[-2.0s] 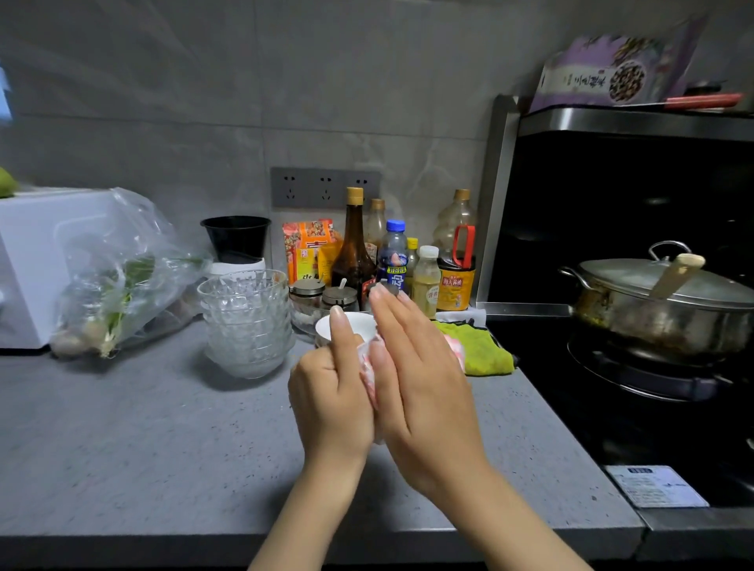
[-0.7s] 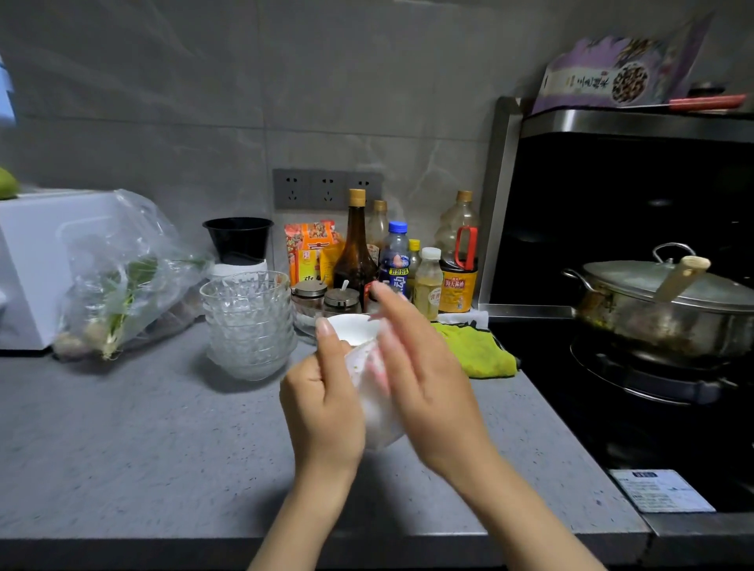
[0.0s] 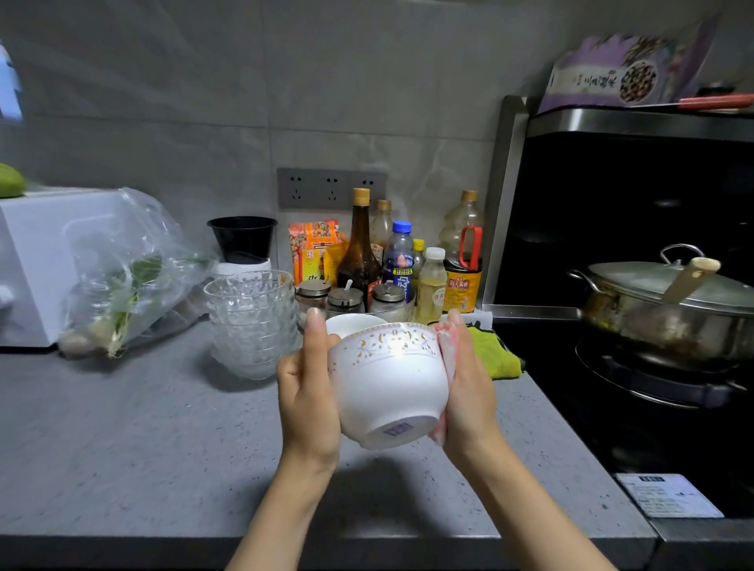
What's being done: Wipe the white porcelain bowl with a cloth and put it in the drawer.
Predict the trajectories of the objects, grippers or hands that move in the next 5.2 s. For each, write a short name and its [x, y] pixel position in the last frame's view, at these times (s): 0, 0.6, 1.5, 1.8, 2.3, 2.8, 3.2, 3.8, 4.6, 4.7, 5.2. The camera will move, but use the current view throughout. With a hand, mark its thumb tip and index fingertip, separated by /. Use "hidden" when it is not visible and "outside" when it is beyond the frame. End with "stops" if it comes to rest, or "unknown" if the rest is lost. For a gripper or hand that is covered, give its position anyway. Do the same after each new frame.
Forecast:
white porcelain bowl with gold pattern: [390, 384] [384, 387] [385, 378] [389, 363] [395, 357] [395, 366] [389, 392] [401, 379] [392, 395] [386, 411] [398, 425]
pink and white striped cloth: [445, 374] [402, 356] [418, 391] [397, 404] [402, 395] [388, 413] [407, 391] [409, 404] [387, 442] [423, 428] [432, 416]
left hand: [318, 319]/[364, 357] [354, 359]/[384, 369] [356, 346]/[376, 338] [347, 348]/[360, 333] [359, 353]/[365, 331] [377, 370]/[369, 334] [371, 375]/[380, 340] [395, 385]/[387, 335] [357, 373]/[373, 356] [374, 378]/[386, 364] [391, 394]/[406, 379]
right hand: [444, 303]/[419, 304] [398, 318]/[393, 336] [411, 426]/[410, 385] [376, 449]/[357, 403] [377, 418]/[364, 416] [383, 433]/[366, 425] [436, 457]/[401, 421] [412, 442]/[394, 426] [389, 464]/[373, 456] [431, 453]/[412, 441] [463, 440]/[418, 411]

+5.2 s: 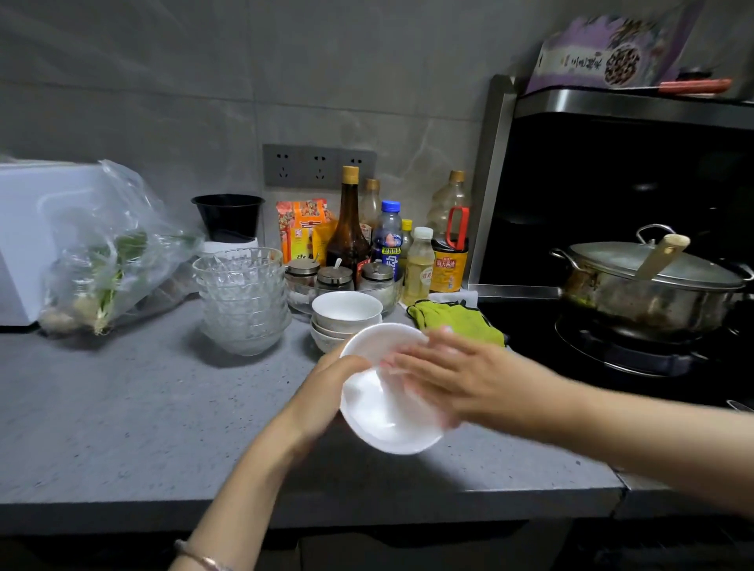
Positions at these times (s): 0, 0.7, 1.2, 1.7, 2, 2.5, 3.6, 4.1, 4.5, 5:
white porcelain bowl with gold pattern: [391, 390] [393, 407] [385, 390] [392, 374] [384, 373] [381, 390] [355, 355] [366, 341] [375, 352] [330, 387]
pink and white striped cloth: [422, 383] [396, 381] [386, 383] [365, 391] [371, 395] [438, 350] [373, 324] [373, 350] [389, 316] [426, 406]
left hand: [384, 361]/[398, 347] [370, 353]/[406, 369] [355, 341]/[386, 348] [352, 342]/[379, 344] [346, 342]/[373, 335] [353, 337]/[390, 337] [310, 308]/[351, 315] [327, 304]/[365, 320] [347, 306]/[377, 316] [297, 341]/[320, 351]
right hand: [451, 404]/[409, 378] [466, 440]/[393, 385] [380, 477]/[394, 428] [398, 457]/[355, 410] [406, 460]/[381, 440] [390, 412]/[376, 375] [381, 350]/[384, 295] [360, 378]/[369, 311] [405, 294]/[381, 302] [419, 399]/[417, 409]

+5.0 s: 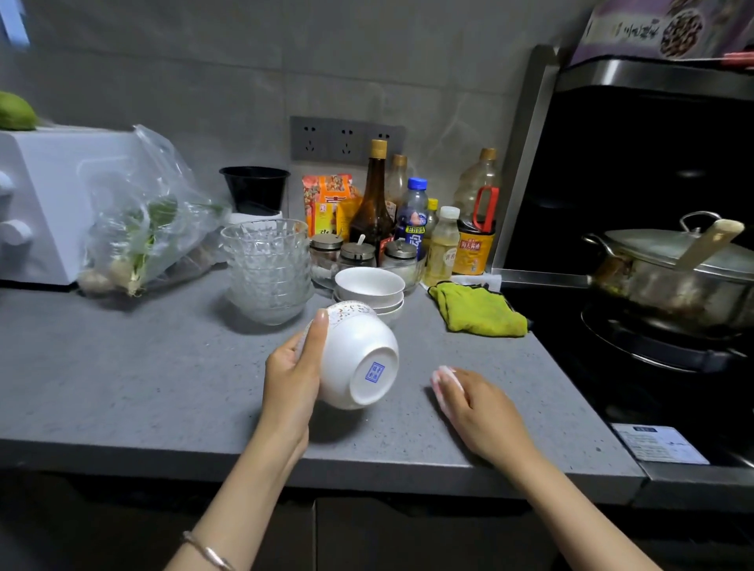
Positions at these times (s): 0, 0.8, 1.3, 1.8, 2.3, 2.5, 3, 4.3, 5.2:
white porcelain bowl with gold pattern: [352, 357] outside outside outside outside outside outside hidden hidden
pink and white striped cloth: [444, 385] [458, 405] [458, 405] [458, 405] [458, 405] [458, 405] [458, 405] [458, 405] [440, 336]
left hand: [322, 309]/[344, 321] outside outside outside outside outside outside [403, 373]/[399, 351] [382, 296]/[382, 294]
right hand: [439, 376]/[436, 386] outside outside outside outside outside outside [448, 445]/[437, 374] [456, 302]/[430, 304]

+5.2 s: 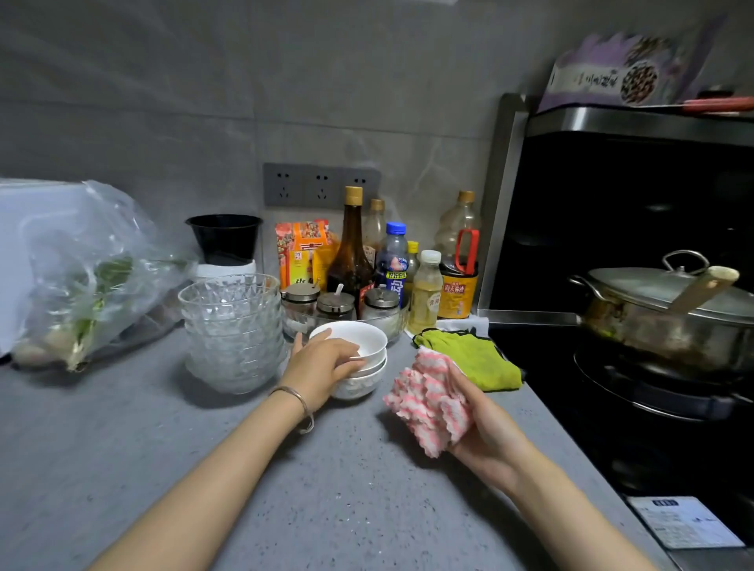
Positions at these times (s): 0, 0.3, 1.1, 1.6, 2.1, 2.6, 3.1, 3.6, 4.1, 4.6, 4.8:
white porcelain bowl with gold pattern: [352, 344] [365, 308] [385, 406] [394, 414] [403, 422] [353, 415] [374, 418] [393, 435] [357, 420] [366, 429] [370, 432]
pink and white striped cloth: [429, 400] [454, 377] [395, 355] [378, 359] [452, 400] [371, 399] [389, 390] [442, 410] [380, 406] [362, 386] [424, 407]
left hand: [362, 356]/[362, 352] [357, 296]/[371, 301] [346, 340]/[380, 386] [349, 343]/[388, 413] [350, 337]/[387, 378] [296, 338]/[354, 391] [332, 340]/[371, 409] [322, 343]/[378, 382] [299, 334]/[357, 393] [322, 346]/[365, 407] [283, 354]/[332, 381]
right hand: [444, 364]/[415, 365] [472, 340]/[444, 332] [397, 359]/[375, 317] [391, 373]/[360, 336] [423, 325]/[438, 396] [382, 390]/[354, 335] [382, 364]/[356, 331] [421, 330]/[417, 414] [378, 393]/[351, 343] [372, 380]/[344, 335] [421, 337]/[373, 349]

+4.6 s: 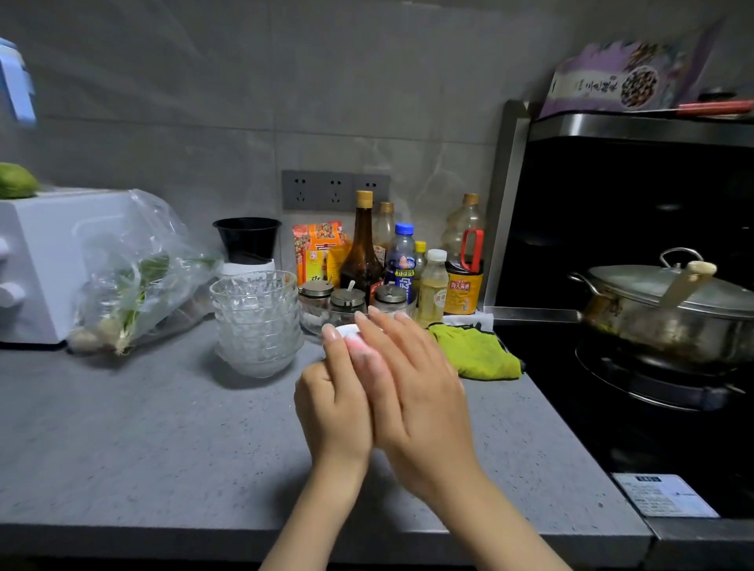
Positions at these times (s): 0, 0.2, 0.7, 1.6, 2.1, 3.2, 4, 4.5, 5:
white porcelain bowl with gold pattern: [370, 393] [373, 395] [392, 411] [389, 402] [387, 398] [365, 399] [391, 397] [378, 379] [393, 390]
pink and white striped cloth: [366, 357] [418, 376] [417, 378] [367, 356] [440, 380] [369, 363] [430, 389] [405, 409] [428, 407]
left hand: [334, 324]/[369, 377] [302, 332]/[342, 356] [368, 320]/[369, 382] [341, 323]/[376, 390] [317, 320]/[371, 352] [324, 317]/[377, 376] [348, 352]/[405, 387] [345, 350]/[373, 354] [358, 365]/[376, 355]
right hand: [373, 350]/[352, 317] [416, 318]/[376, 329] [406, 326]/[407, 401] [375, 353]/[353, 318] [428, 305]/[392, 365] [379, 346]/[350, 318] [456, 349]/[409, 383] [398, 400]/[393, 395] [391, 465]/[382, 438]

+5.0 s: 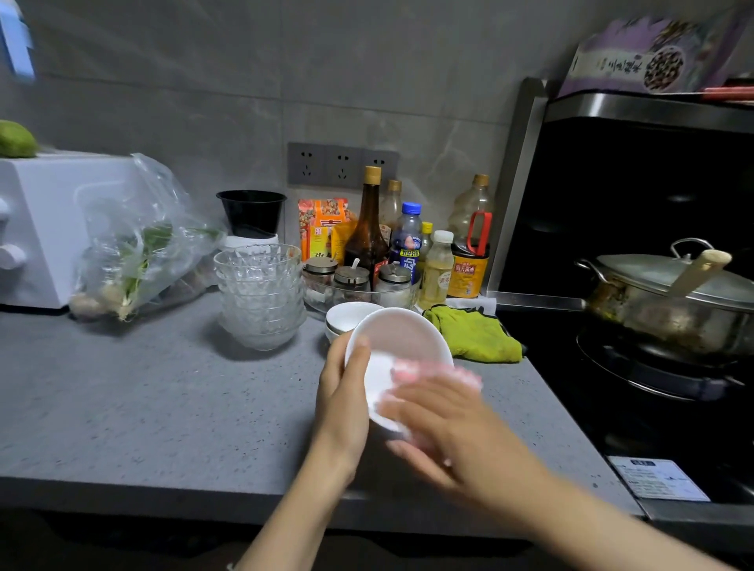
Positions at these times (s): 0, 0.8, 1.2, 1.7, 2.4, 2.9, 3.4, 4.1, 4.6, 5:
white porcelain bowl with gold pattern: [397, 365] [386, 360] [394, 369] [403, 368] [407, 391] [404, 389] [398, 394] [417, 375] [411, 371] [424, 449]
pink and white striped cloth: [431, 383] [426, 396] [413, 398] [414, 416] [434, 411] [425, 410] [427, 404] [416, 428] [412, 422] [428, 375]
left hand: [363, 339]/[381, 330] [355, 336]/[370, 326] [364, 340]/[384, 336] [374, 337]/[387, 336] [390, 360]/[405, 346] [385, 359]/[402, 345] [385, 358]/[400, 342] [412, 379]/[400, 338] [401, 365]/[392, 336] [409, 362]/[441, 376]
right hand: [393, 437]/[384, 411] [418, 441]/[396, 369] [430, 398]/[393, 377] [410, 475]/[367, 400] [463, 477]/[413, 421] [449, 461]/[409, 432] [447, 435]/[425, 414] [421, 475]/[394, 457] [423, 428]/[398, 432] [520, 367]/[427, 386]

